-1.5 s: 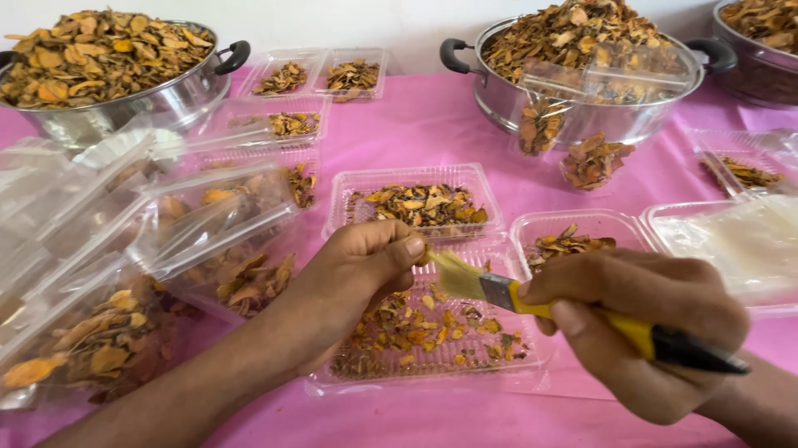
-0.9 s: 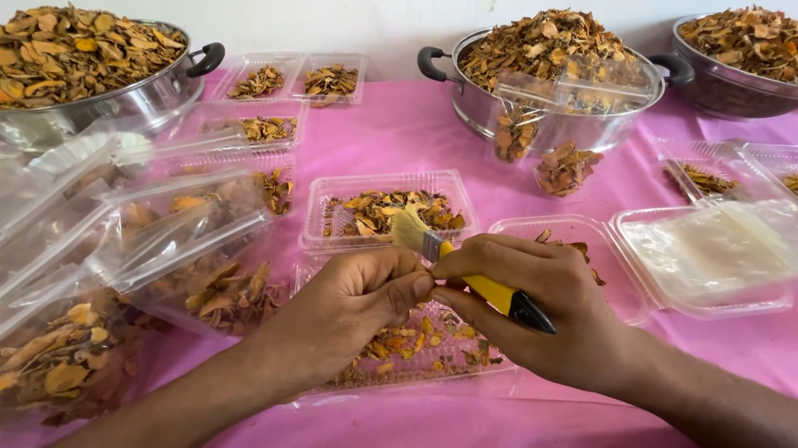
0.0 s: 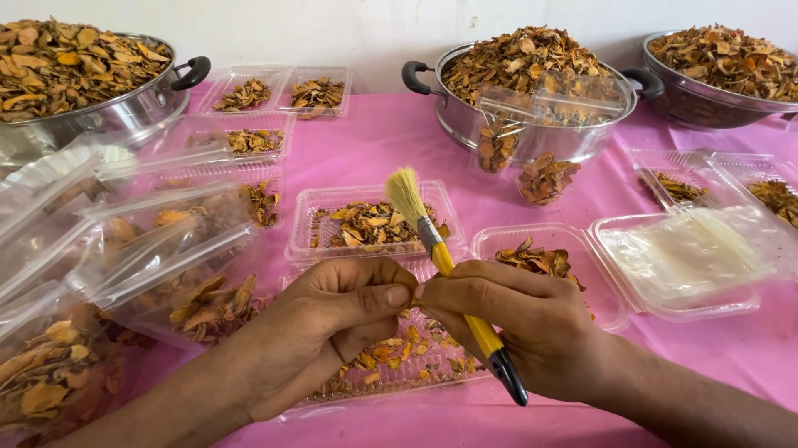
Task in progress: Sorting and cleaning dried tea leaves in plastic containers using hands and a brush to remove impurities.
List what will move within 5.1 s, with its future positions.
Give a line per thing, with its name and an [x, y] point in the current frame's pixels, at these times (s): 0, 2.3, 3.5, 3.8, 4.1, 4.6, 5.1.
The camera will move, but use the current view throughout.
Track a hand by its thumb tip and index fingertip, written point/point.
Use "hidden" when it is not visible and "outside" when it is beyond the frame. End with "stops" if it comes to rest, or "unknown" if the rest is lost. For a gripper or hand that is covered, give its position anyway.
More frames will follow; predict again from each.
yellow-handled paintbrush: [451, 279] [738, 189] [487, 240] [493, 245] [483, 272] [486, 277] [505, 290]
small dried leaf piece: [415, 299] hidden [631, 270] stops
left hand: [409, 294]/[419, 297] [370, 256]/[389, 261] [435, 346]/[412, 351] [427, 341]/[401, 355] [419, 324]/[400, 342] [400, 301]/[382, 327] [345, 332]/[391, 314]
right hand: [436, 315]/[424, 298] [715, 199]/[712, 206] [496, 278]/[450, 272] [491, 283]/[462, 284] [478, 301]/[450, 296] [476, 300]/[450, 286] [499, 297]/[475, 281]

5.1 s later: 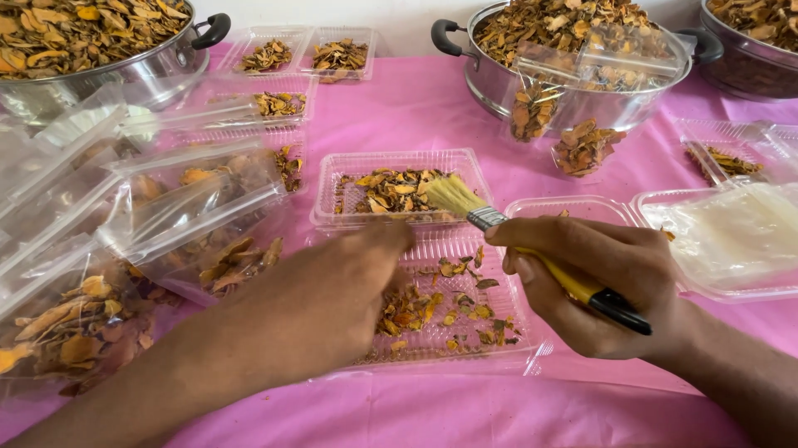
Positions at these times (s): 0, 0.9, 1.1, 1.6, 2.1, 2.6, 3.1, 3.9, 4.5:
yellow-handled paintbrush: [530, 248] [528, 264] [519, 271] [528, 266] [573, 282] [562, 215] [483, 247] [535, 213] [505, 240]
left hand: [361, 289]/[408, 274] [361, 310]/[362, 293] [409, 312]/[398, 298] [420, 285]/[402, 304] [408, 220]/[395, 240] [408, 217]/[398, 238] [444, 246]/[421, 280] [399, 285]/[423, 292] [454, 249]/[450, 273]
right hand: [523, 255]/[498, 238] [520, 266]/[495, 243] [511, 276]/[487, 252] [517, 265]/[492, 244] [579, 261]/[526, 255] [572, 214]/[538, 202] [452, 269]/[443, 237] [523, 224]/[496, 217] [471, 268]/[469, 261]

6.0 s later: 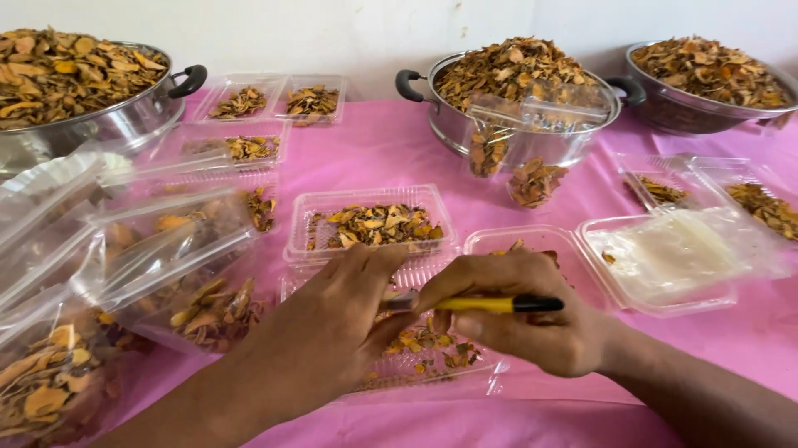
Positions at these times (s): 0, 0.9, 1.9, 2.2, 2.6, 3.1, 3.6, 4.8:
yellow-handled paintbrush: [455, 304] [444, 258] [522, 258] [530, 258] [542, 256] [623, 182] [498, 282] [415, 297]
left hand: [417, 319]/[418, 256] [400, 312]/[387, 278] [381, 311]/[370, 333] [384, 305]/[385, 317] [384, 288]/[366, 308] [510, 271]/[533, 257] [355, 352]/[336, 267] [368, 345]/[362, 338]
right hand: [456, 322]/[419, 308] [468, 263]/[436, 252] [529, 245]/[514, 243] [538, 247]/[509, 246] [548, 255]/[510, 242] [687, 207]/[660, 212] [484, 289]/[470, 294] [384, 317]/[391, 327]

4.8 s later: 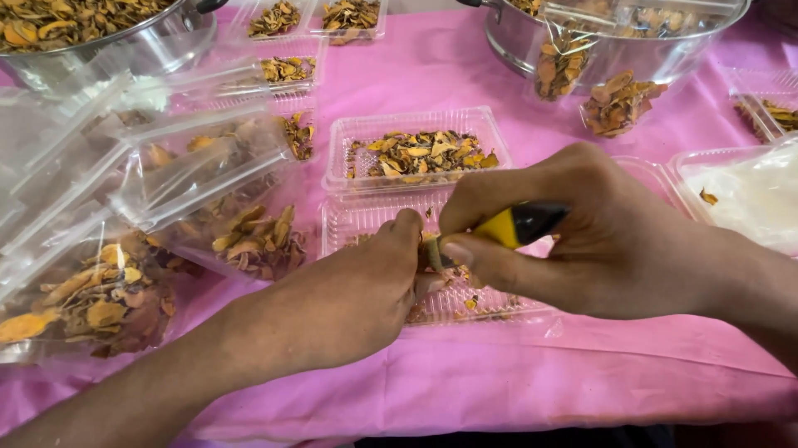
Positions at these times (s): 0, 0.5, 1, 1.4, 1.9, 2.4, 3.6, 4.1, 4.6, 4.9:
yellow-handled paintbrush: [486, 231] [576, 213] [537, 230] [530, 242] [528, 244] [527, 249] [585, 214] [621, 213] [468, 318] [501, 320]
pinch of orange dried leaves: hidden hidden hidden hidden hidden hidden [408, 240] [405, 212] [398, 193] [400, 191]
left hand: [420, 284]/[412, 276] [366, 293]/[401, 268] [408, 279]/[409, 285] [389, 291]/[422, 272] [375, 278]/[395, 280] [371, 284]/[387, 273] [423, 255]/[396, 266] [418, 229]/[418, 231] [395, 208]/[398, 185] [401, 202]/[388, 201]
right hand: [448, 253]/[454, 265] [558, 209]/[530, 214] [533, 231]/[502, 225] [523, 252]/[495, 238] [524, 252]/[495, 245] [522, 255]/[494, 246] [603, 220]/[543, 212] [659, 218]/[598, 176] [480, 362]/[458, 333] [500, 360]/[513, 349]

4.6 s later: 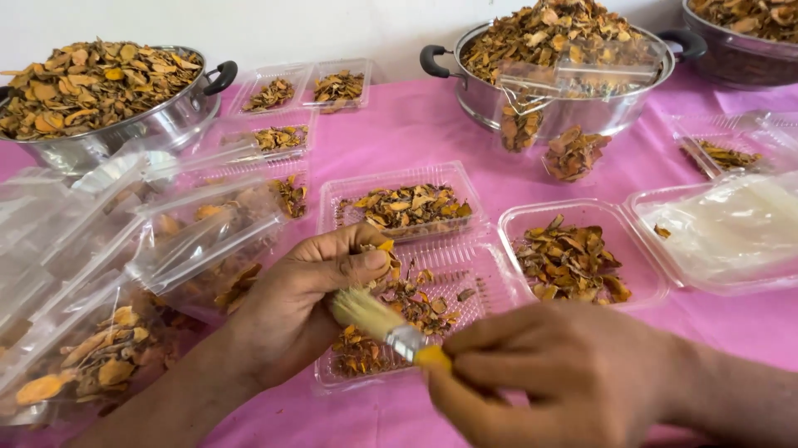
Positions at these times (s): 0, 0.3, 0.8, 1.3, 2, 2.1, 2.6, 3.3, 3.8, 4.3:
yellow-handled paintbrush: [436, 360] [464, 360] [543, 269] [499, 336] [733, 260] [789, 290] [796, 306] [679, 292] [489, 265] [476, 270]
pinch of orange dried leaves: [379, 249] [380, 247] [374, 251] [373, 246] [387, 238] [414, 228] hidden hidden hidden hidden
left hand: [377, 262]/[379, 242] [382, 257]/[370, 257] [372, 258]/[372, 263] [367, 251]/[386, 245] [393, 251]/[381, 253] [418, 241]/[396, 257] [589, 218]/[578, 242] [392, 306]/[394, 288] [396, 315]/[398, 287] [331, 354]/[350, 338]
right hand: [448, 399]/[430, 375] [464, 397]/[477, 386] [548, 284]/[524, 257] [529, 361]/[509, 312] outside/[737, 234] outside outside [731, 311]/[670, 277] [482, 272]/[454, 269] [480, 280]/[444, 271]

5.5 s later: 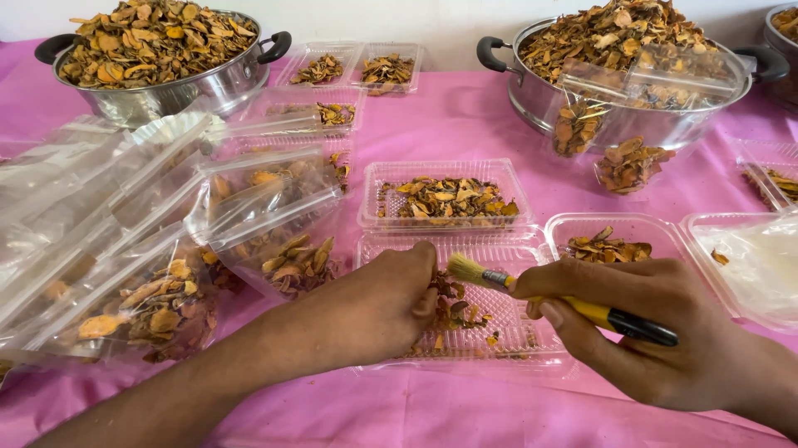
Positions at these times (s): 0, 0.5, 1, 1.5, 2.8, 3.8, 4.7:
yellow-handled paintbrush: [551, 296] [573, 292] [574, 291] [560, 291] [649, 344] [554, 367] [574, 385]
pinch of brown dried leaves: hidden hidden hidden hidden [452, 261] [458, 228] hidden
left hand: [415, 305]/[416, 303] [401, 309]/[420, 283] [382, 307]/[390, 297] [392, 317]/[405, 303] [461, 275]/[459, 260] [456, 239]/[463, 225] [593, 215]/[650, 166]
right hand: [550, 308]/[514, 290] [573, 297]/[537, 286] [580, 289]/[539, 278] [559, 286]/[524, 284] [613, 300]/[579, 306] [573, 381]/[544, 357] [589, 414]/[562, 386]

